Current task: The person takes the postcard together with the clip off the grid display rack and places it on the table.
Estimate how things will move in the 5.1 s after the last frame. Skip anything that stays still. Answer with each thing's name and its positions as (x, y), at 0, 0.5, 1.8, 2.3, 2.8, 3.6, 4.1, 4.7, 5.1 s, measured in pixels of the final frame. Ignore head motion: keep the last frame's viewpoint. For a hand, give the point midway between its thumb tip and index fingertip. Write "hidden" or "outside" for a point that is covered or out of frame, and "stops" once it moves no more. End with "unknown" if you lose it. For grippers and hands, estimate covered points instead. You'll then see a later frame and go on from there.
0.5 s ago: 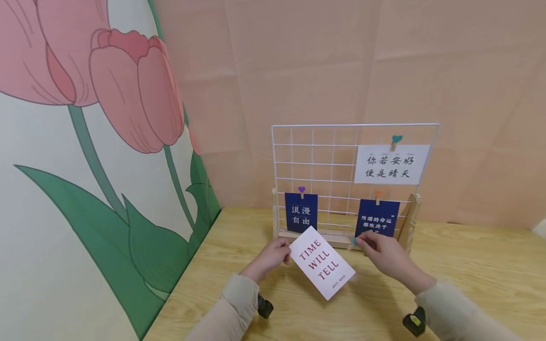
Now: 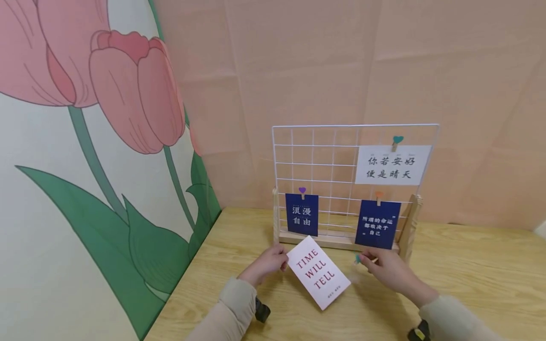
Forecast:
teal heart wooden clip: (357, 260) (364, 271) hidden (367, 276) (371, 281) stops
left hand: (298, 261) (294, 265) (289, 267) (291, 270) (301, 259) (337, 219) (347, 205) (360, 192) unknown
right hand: (369, 260) (375, 269) unknown

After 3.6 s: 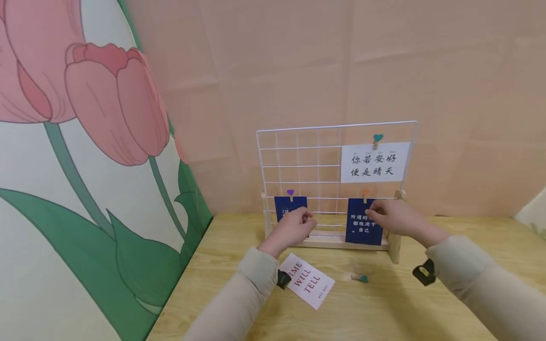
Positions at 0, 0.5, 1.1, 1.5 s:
left hand: (325, 219) (334, 205) (346, 191) unknown
right hand: (379, 214) (395, 152) (390, 136) unknown

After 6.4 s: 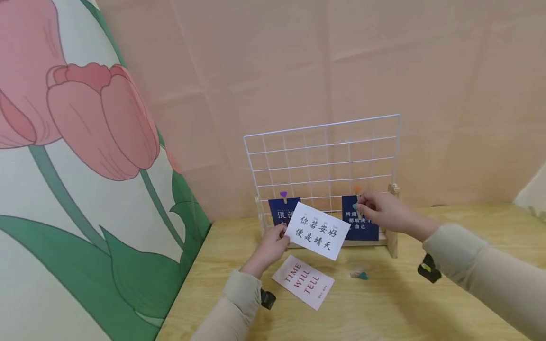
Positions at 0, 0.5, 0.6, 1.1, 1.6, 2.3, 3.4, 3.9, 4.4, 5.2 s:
white postcard with Chinese calligraphy: (317, 231) (310, 242) (309, 243) (306, 254) (307, 263) (307, 278) (305, 284) stops
teal heart wooden clip: (357, 209) (359, 225) (359, 225) (364, 239) (366, 251) (364, 266) (369, 276) stops
left hand: (300, 238) (293, 248) (293, 248) (290, 256) (289, 263) (289, 270) (287, 276) (285, 277) (285, 274) (285, 236)
right hand: (368, 209) (368, 225) (369, 227) (374, 240) (374, 252) (374, 267) (374, 275) (374, 274) unknown

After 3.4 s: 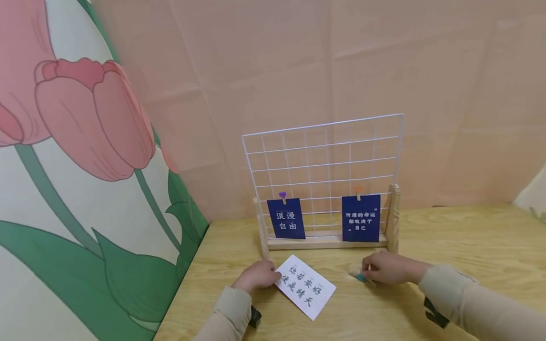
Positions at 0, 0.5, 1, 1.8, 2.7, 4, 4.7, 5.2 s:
left hand: (286, 278) (284, 280) (284, 277) (284, 238) (285, 225) (285, 224) (284, 220) (280, 223)

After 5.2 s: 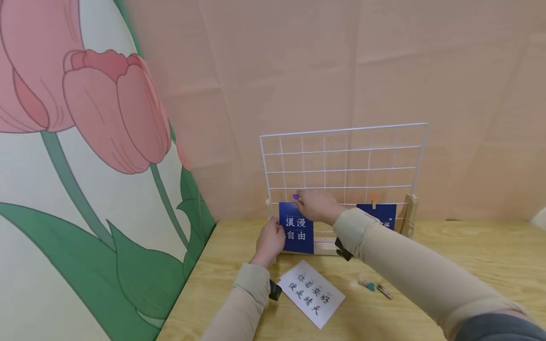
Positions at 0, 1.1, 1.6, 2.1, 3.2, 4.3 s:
navy postcard with four large characters: (296, 228) (295, 227) (295, 228) (293, 230) (295, 242) (300, 270)
purple heart wooden clip: (296, 198) (295, 201) (295, 203) (300, 202) (333, 217) (352, 244)
left hand: (291, 226) (291, 226) (292, 228) (290, 229) (292, 235) (300, 257)
right hand: (307, 198) (306, 202) (307, 204) (310, 202) (344, 217) (365, 245)

